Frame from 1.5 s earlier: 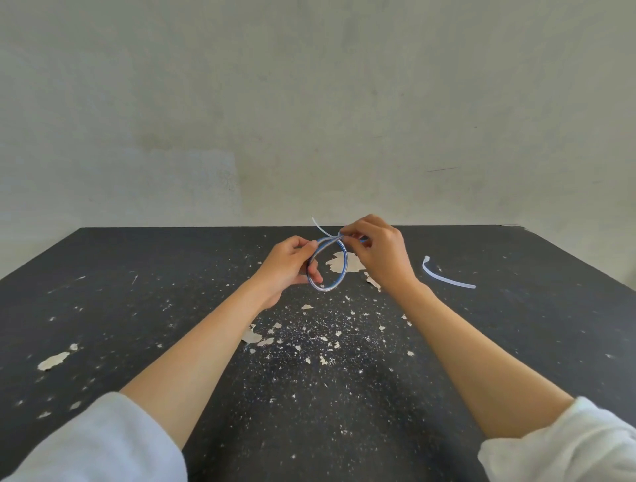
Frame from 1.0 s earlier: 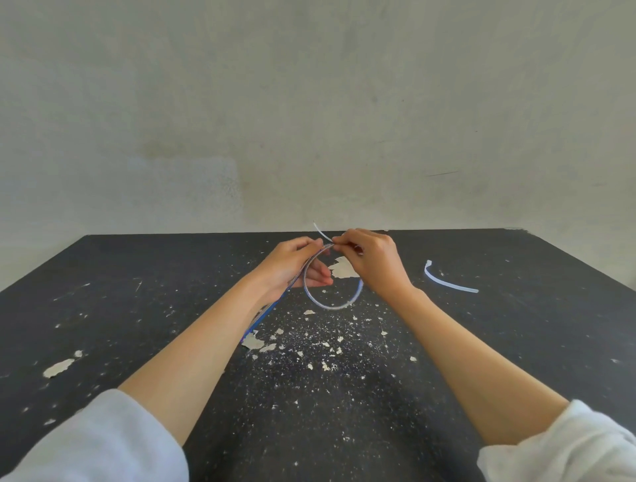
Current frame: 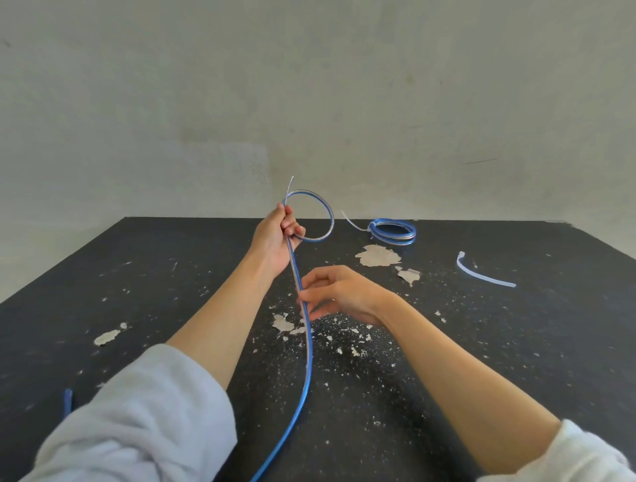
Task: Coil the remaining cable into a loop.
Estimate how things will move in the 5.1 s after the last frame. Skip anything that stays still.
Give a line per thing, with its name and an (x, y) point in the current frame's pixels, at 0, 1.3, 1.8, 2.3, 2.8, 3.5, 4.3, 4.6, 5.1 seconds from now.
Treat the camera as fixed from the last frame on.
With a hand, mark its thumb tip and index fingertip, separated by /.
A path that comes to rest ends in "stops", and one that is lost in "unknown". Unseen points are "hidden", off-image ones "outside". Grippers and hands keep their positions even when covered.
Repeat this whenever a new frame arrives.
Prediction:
blue and silver cable: (298, 278) (275, 271) (292, 247) (305, 250) (317, 250) (318, 268) (315, 253) (327, 277) (327, 289)
left hand: (281, 205)/(292, 211) (259, 209)/(268, 223) (266, 211)/(272, 230) (277, 226)/(287, 241) (272, 224)/(283, 237) (306, 222)/(321, 229) (282, 211)/(291, 219) (309, 224)/(317, 238) (311, 238)/(309, 253)
right hand: (300, 296)/(297, 293) (331, 280)/(336, 291) (346, 237)/(338, 225) (352, 231)/(342, 221) (344, 222)/(342, 223) (321, 239)/(325, 247) (336, 245)/(340, 242) (353, 229)/(349, 231) (342, 233)/(348, 244)

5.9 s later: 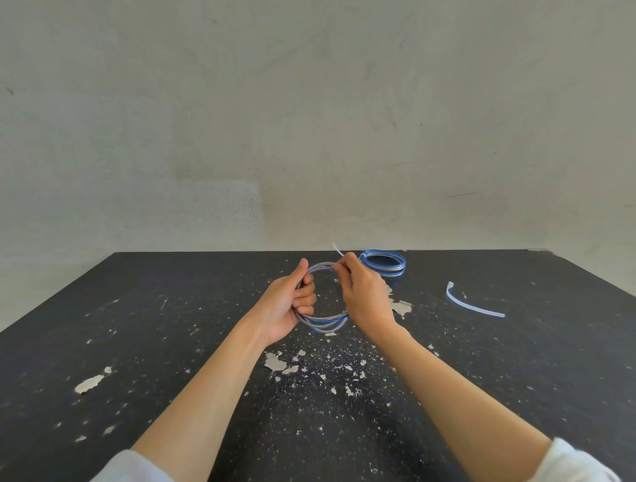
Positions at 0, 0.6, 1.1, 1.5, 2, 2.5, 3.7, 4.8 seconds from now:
blue and silver cable: (322, 324) (298, 298) (292, 311) (315, 320) (322, 339) (324, 338) (326, 341) (337, 341)
left hand: (307, 259)/(307, 284) (265, 249)/(269, 268) (263, 256)/(265, 277) (293, 266)/(294, 286) (311, 283)/(312, 303) (317, 275)/(315, 291) (320, 289)/(317, 266) (330, 286)/(339, 293)
right hand: (335, 263)/(341, 271) (322, 305)/(326, 283) (330, 287)/(328, 292) (333, 289)/(335, 273) (343, 298)/(344, 276) (346, 300)/(340, 279) (346, 293)/(347, 297) (354, 288)/(359, 292)

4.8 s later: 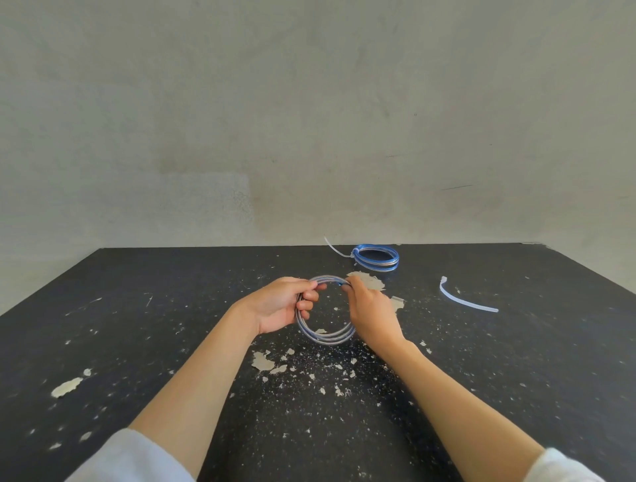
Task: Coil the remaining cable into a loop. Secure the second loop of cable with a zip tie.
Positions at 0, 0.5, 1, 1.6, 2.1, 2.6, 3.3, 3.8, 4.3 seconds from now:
blue and silver cable: (327, 339) (353, 340) (378, 327) (315, 320) (305, 319) (328, 334) (336, 338) (342, 337) (349, 341)
white zip tie: (463, 302) (463, 302) (463, 300) (361, 271) (339, 276) (337, 300) (339, 284) (344, 294) (346, 297)
left hand: (319, 282)/(329, 290) (345, 271)/(346, 288) (365, 268)/(366, 283) (288, 270)/(296, 284) (275, 265)/(284, 283) (312, 270)/(317, 290) (323, 273)/(326, 285) (321, 275)/(332, 278) (326, 289)/(332, 292)
right hand: (345, 285)/(350, 288) (368, 284)/(371, 288) (439, 282)/(442, 279) (374, 272)/(368, 274) (325, 289)/(328, 288) (330, 282)/(335, 296) (337, 286)/(351, 264) (344, 286)/(348, 296) (341, 282)/(351, 296)

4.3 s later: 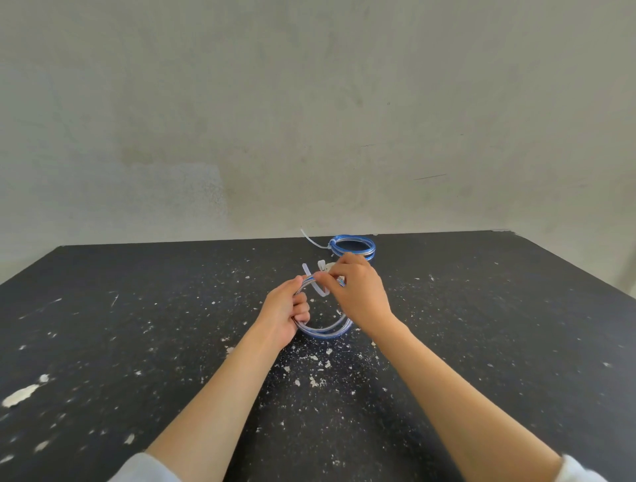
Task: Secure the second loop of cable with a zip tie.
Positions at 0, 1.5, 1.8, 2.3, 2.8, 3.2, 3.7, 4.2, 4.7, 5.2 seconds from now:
white zip tie: (320, 287) (318, 298) (317, 296) (321, 288) (319, 286) (319, 286) (321, 286) (317, 279) stops
right hand: (315, 272)/(326, 287) (320, 282)/(322, 272) (319, 281)/(310, 283) (318, 275)/(313, 276) (316, 272)/(311, 277) (313, 274)/(308, 277) (317, 281)/(313, 275) (314, 278)/(312, 278) (313, 279)/(311, 286) (317, 282)/(313, 279)

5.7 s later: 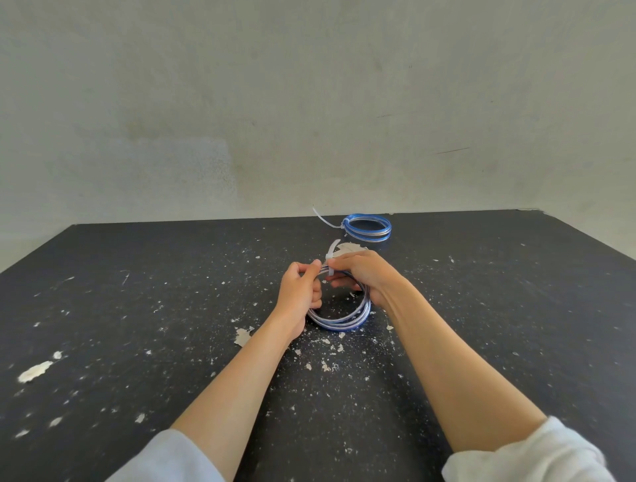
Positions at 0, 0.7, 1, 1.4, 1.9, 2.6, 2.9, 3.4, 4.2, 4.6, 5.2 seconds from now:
white zip tie: (330, 257) (334, 262) (335, 268) (332, 261) (330, 255) (337, 271) (333, 261) (329, 255) (326, 244) (324, 245) (321, 246)
right hand: (327, 262)/(324, 268) (332, 263)/(328, 263) (336, 270)/(327, 260) (329, 260)/(327, 262) (325, 259)/(326, 270) (330, 264)/(322, 261) (327, 261)/(326, 263) (330, 253)/(332, 255) (332, 263)/(322, 249) (331, 267)/(321, 254) (325, 258)/(318, 255)

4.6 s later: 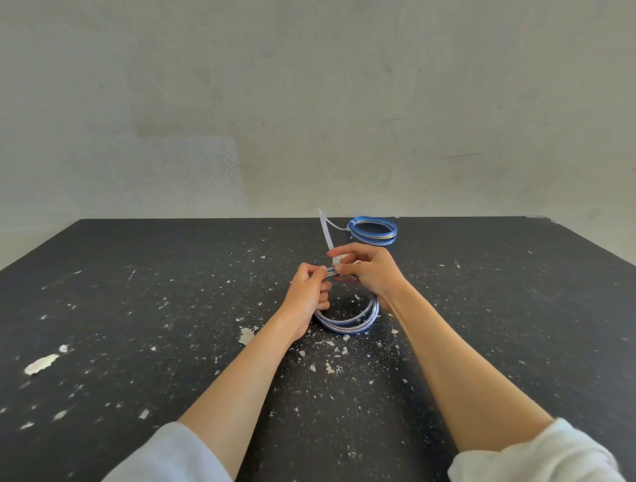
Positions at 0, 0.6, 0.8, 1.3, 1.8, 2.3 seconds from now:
blue and silver cable: (347, 327) (347, 326) (347, 326) (346, 327) (341, 316) (319, 255)
white zip tie: (331, 246) (328, 248) (328, 248) (329, 254) (337, 248) (325, 215)
left hand: (323, 268)/(324, 274) (323, 267)/(323, 274) (324, 267)/(324, 274) (322, 263)/(323, 272) (324, 265)/(331, 263) (309, 258)/(314, 242)
right hand: (337, 269)/(328, 255) (331, 260)/(324, 256) (332, 259)/(326, 254) (336, 266)/(335, 259) (363, 279)/(358, 269) (337, 234)/(340, 231)

